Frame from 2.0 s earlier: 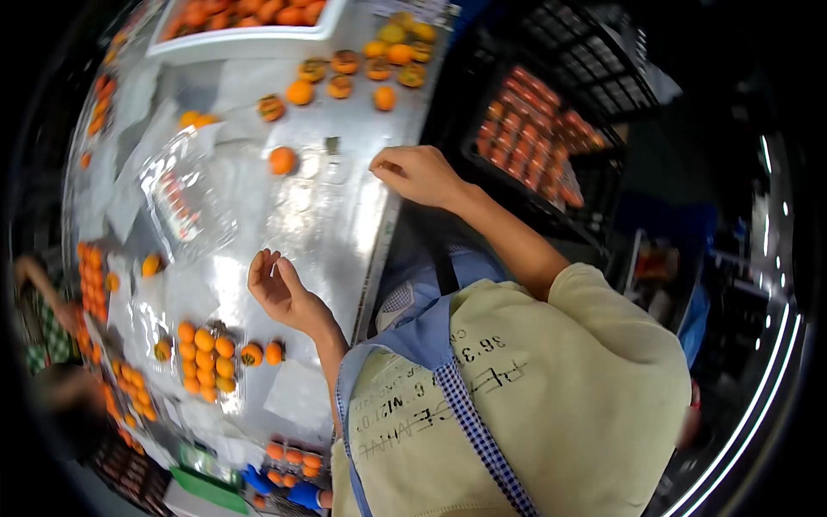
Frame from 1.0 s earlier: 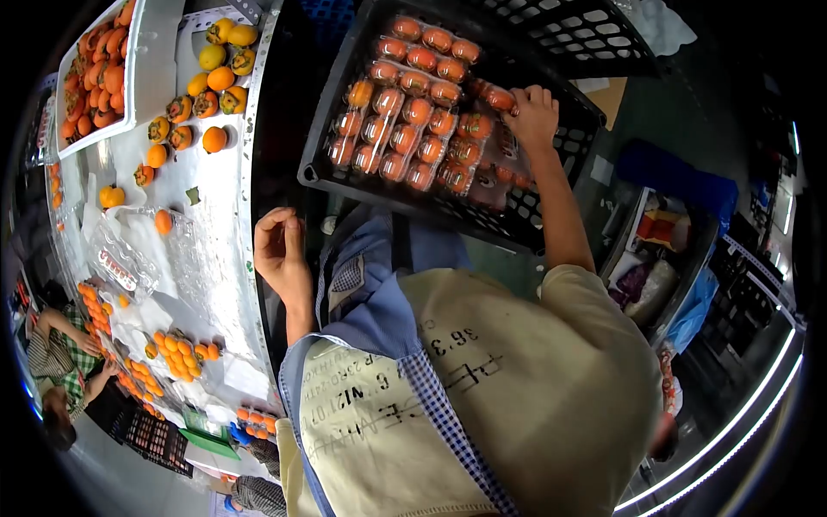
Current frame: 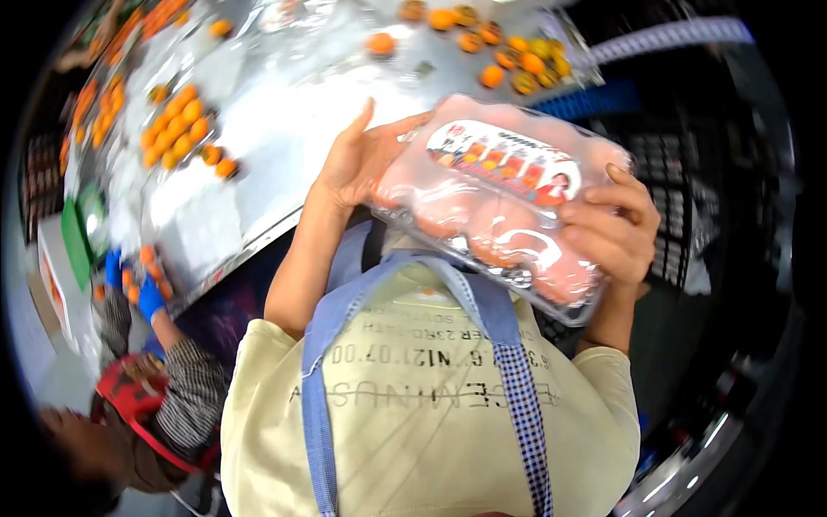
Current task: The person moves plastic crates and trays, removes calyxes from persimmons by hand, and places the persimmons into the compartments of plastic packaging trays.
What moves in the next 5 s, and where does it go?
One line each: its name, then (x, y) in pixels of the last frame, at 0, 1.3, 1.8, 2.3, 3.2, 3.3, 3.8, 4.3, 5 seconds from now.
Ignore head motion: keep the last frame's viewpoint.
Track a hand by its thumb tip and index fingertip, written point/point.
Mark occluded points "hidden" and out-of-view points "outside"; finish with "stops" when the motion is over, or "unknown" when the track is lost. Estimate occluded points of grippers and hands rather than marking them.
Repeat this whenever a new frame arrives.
clear plastic tray of persimmons: (498, 213) (226, 275) (236, 184) (229, 193) (242, 185) (244, 183) (246, 180) (254, 180) (285, 170)
clear plastic lid with printed label: (504, 181) (242, 273) (248, 178) (231, 183) (242, 176) (243, 175) (241, 170) (209, 168) (228, 86)
translucent white foam sheet: (501, 194) (244, 273) (252, 180) (237, 186) (247, 179) (247, 178) (247, 176) (251, 178) (280, 169)
left hand: (370, 94)/(444, 124) (234, 328)/(223, 307) (221, 219)/(223, 199) (212, 223)/(220, 208) (195, 222)/(225, 199) (194, 223)/(225, 200) (189, 222)/(221, 191) (192, 212)/(221, 188) (221, 189)/(223, 195)
right hand: (567, 234)/(571, 226) (202, 180)/(208, 144) (259, 112)/(258, 100) (269, 186)/(231, 157) (288, 195)/(255, 163) (289, 195)/(256, 164) (281, 191)/(255, 161) (236, 158)/(226, 140) (212, 61)/(234, 49)

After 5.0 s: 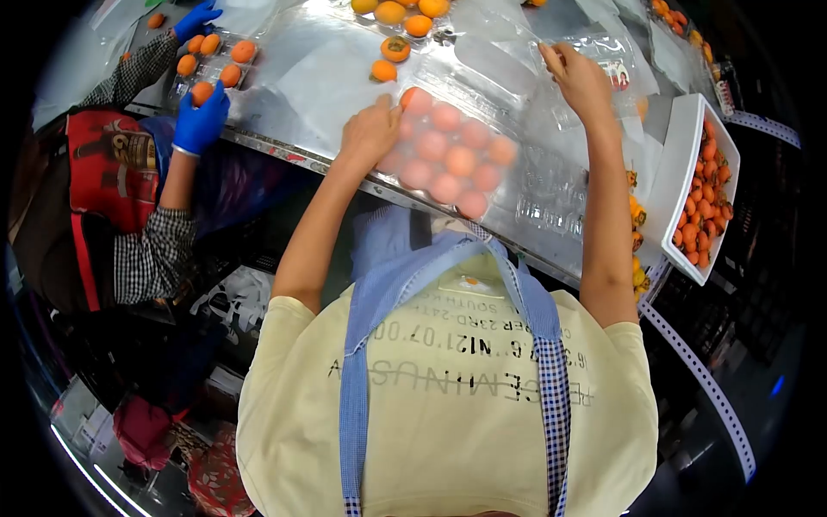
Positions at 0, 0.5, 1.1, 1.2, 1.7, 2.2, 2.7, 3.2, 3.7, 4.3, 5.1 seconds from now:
clear plastic lid with printed label: (509, 62) (509, 64) (536, 54) (548, 50) (548, 50) (548, 50) (548, 50) (548, 50) (601, 115) (598, 105) (617, 89)
translucent white foam sheet: (447, 153) (450, 153) (481, 86) (485, 81) (495, 78) (486, 70) (496, 67) (493, 90) stops
orange persimmon with dark calyx: (395, 49) (395, 49) (395, 49) (395, 49) (395, 49) (395, 49) (436, 36) (497, 95) stops
left hand: (398, 110)/(388, 109) (405, 183)/(428, 158) (504, 41)/(490, 36) (504, 39)/(491, 32) (488, 67)/(498, 53) (487, 93)/(482, 74) (486, 89)/(485, 70) (469, 80)/(477, 69) (485, 84)/(496, 75) (515, 212)/(527, 214) (540, 190)/(551, 182)
right hand: (543, 48)/(554, 60) (553, 60)/(560, 41) (574, 49)/(584, 39) (532, 74)/(534, 61) (507, 90)/(505, 58) (425, 59)/(414, 38) (430, 50)/(434, 22) (518, 99)/(528, 78) (573, 147)/(577, 135) (592, 126)/(593, 110) (550, 119)/(557, 111)

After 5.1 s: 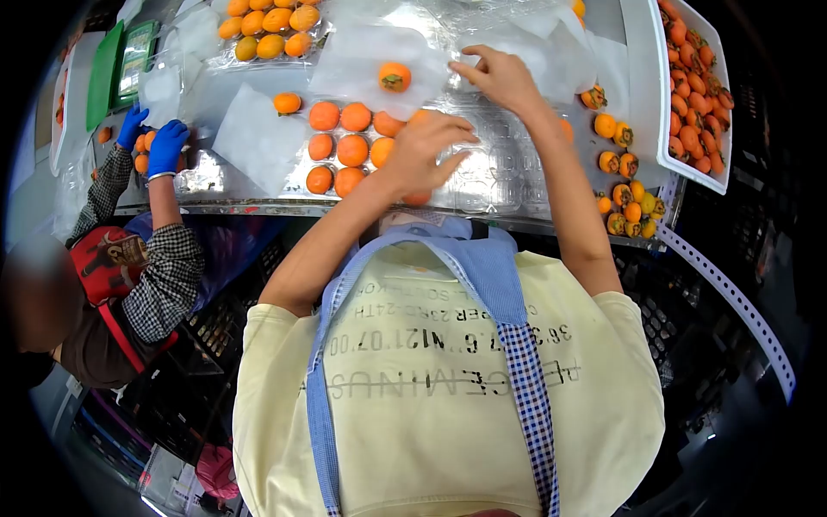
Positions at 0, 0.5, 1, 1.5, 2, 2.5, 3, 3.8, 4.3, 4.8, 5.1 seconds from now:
translucent white foam sheet: (381, 71) (371, 62) (377, 49) (378, 62) (374, 79) stops
orange persimmon with dark calyx: (394, 76) (383, 65) (387, 37) (388, 71) stops
yellow-orange persimmon with green calyx: (423, 120) (423, 120) (423, 120) (423, 120) (423, 120) (423, 120) (423, 120) (416, 117) (426, 120) (485, 178) (487, 172)
clear plastic compartment tray: (488, 149) (488, 149) (488, 149) (490, 143) (494, 157) (500, 164) (513, 169) (503, 143) stops
left hand: (465, 154)/(473, 141) (392, 68)/(379, 41) (405, 30)/(378, 13) (393, 49)/(382, 32) (488, 188)/(492, 169) (465, 182)/(482, 170) (469, 189)/(490, 177) (410, 199)/(418, 194) (390, 173)/(381, 141) (490, 212)/(485, 155) (497, 205)/(484, 158)
right hand: (455, 70)/(467, 56) (420, 44)/(443, 53) (430, 68)/(441, 66) (497, 121)/(501, 110) (522, 191)/(529, 179) (526, 194)/(534, 180) (574, 177)/(579, 169) (413, 130)/(416, 104) (421, 125)/(423, 113) (508, 161)/(463, 175) (525, 167)/(489, 169)

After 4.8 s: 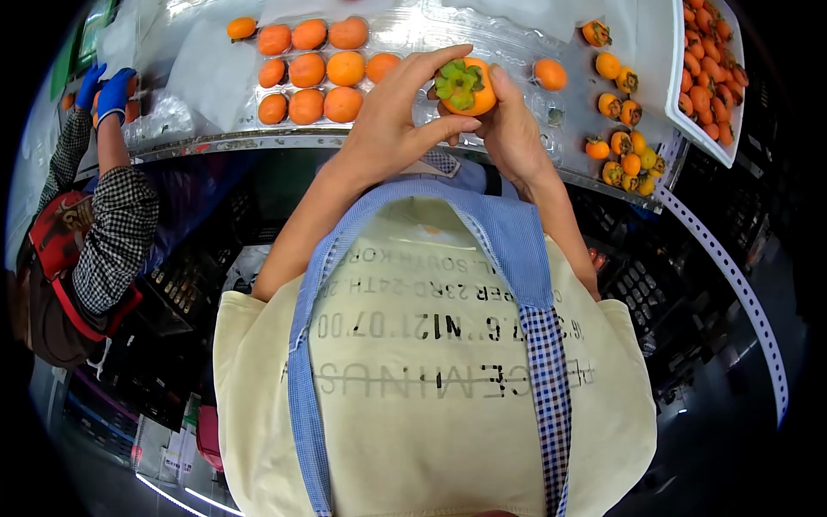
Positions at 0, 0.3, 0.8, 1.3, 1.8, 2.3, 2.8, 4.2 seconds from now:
yellow-orange persimmon with green calyx: (465, 87) (467, 82) (471, 89) (462, 79) (461, 83) (458, 83) (426, 71) (450, 97)
left hand: (470, 125)/(465, 54) (480, 118)/(464, 62) (469, 111)/(458, 81) (439, 81)/(458, 98) (476, 114)/(450, 56) (472, 115)/(454, 55) (378, 53)/(449, 70) (448, 93)/(450, 79)
right hand: (495, 65)/(437, 83) (518, 76)/(470, 82) (517, 69)/(465, 72) (464, 94)/(466, 60) (492, 63)/(461, 97) (483, 65)/(447, 111) (461, 97)/(467, 63) (455, 134)/(452, 78)

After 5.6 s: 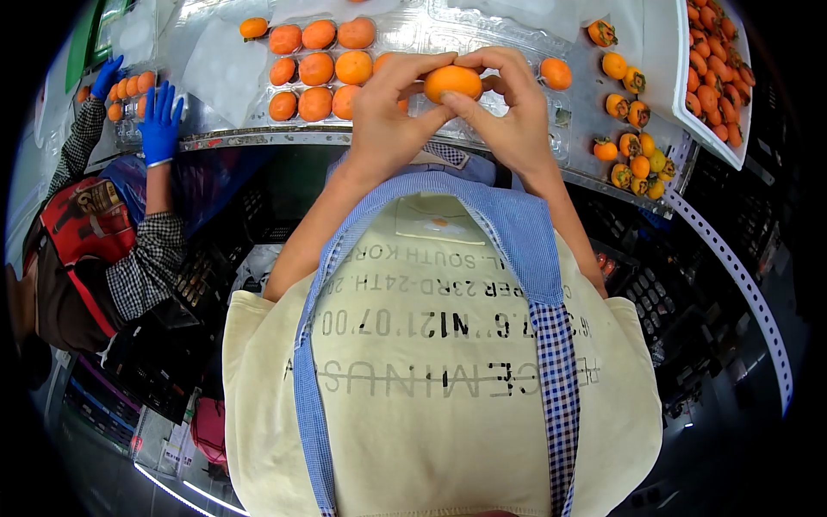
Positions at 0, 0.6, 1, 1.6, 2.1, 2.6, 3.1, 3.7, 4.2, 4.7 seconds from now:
yellow-orange persimmon with green calyx: (452, 85) (453, 77) (541, 83) (522, 84) (449, 92) (444, 84) (441, 85) (442, 90) (442, 95) (440, 100)
left hand: (459, 103)/(447, 54) (422, 58)/(447, 55) (435, 144)/(444, 122) (432, 93)/(447, 90) (434, 48)/(446, 38) (426, 34)/(432, 21) (394, 59)/(403, 50) (418, 101)/(430, 66) stops
right hand: (453, 97)/(459, 61) (456, 98)/(462, 56) (533, 97)/(545, 70) (518, 102)/(527, 74) (448, 112)/(456, 78) (439, 103)/(455, 75) (443, 106)/(449, 71) (444, 105)/(451, 69) (451, 107)/(440, 79) (455, 107)/(456, 71)

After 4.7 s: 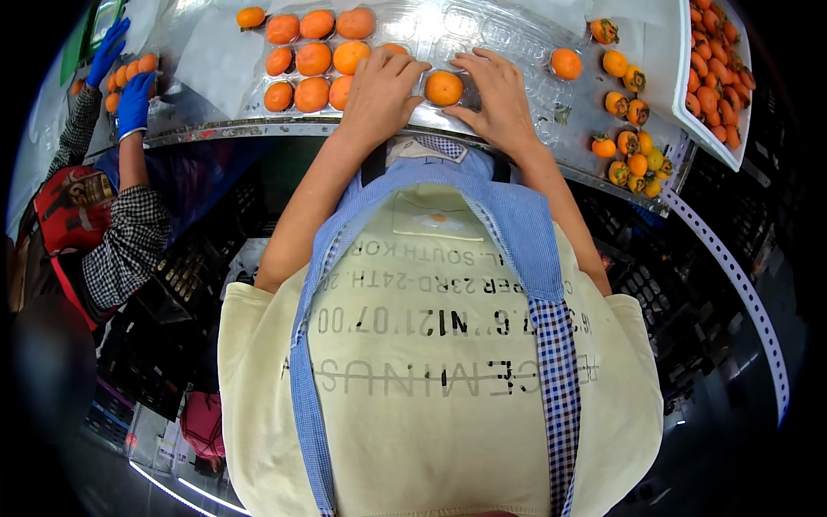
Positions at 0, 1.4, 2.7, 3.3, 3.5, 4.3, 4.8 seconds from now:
yellow-orange persimmon with green calyx: (350, 57) (353, 56) (387, 55) (412, 66) (411, 67) (427, 68) (428, 67)
left hand: (418, 97)/(432, 65) (356, 64)/(337, 39) (379, 67)/(373, 20) (422, 97)/(406, 31) (423, 99)/(408, 34) (436, 102)/(420, 37) (429, 96)/(409, 36)
right hand: (455, 101)/(457, 65) (425, 75)/(415, 68) (413, 69)/(405, 34) (427, 78)/(425, 47) (429, 83)/(426, 52) (419, 79)/(430, 46) (422, 101)/(443, 41)

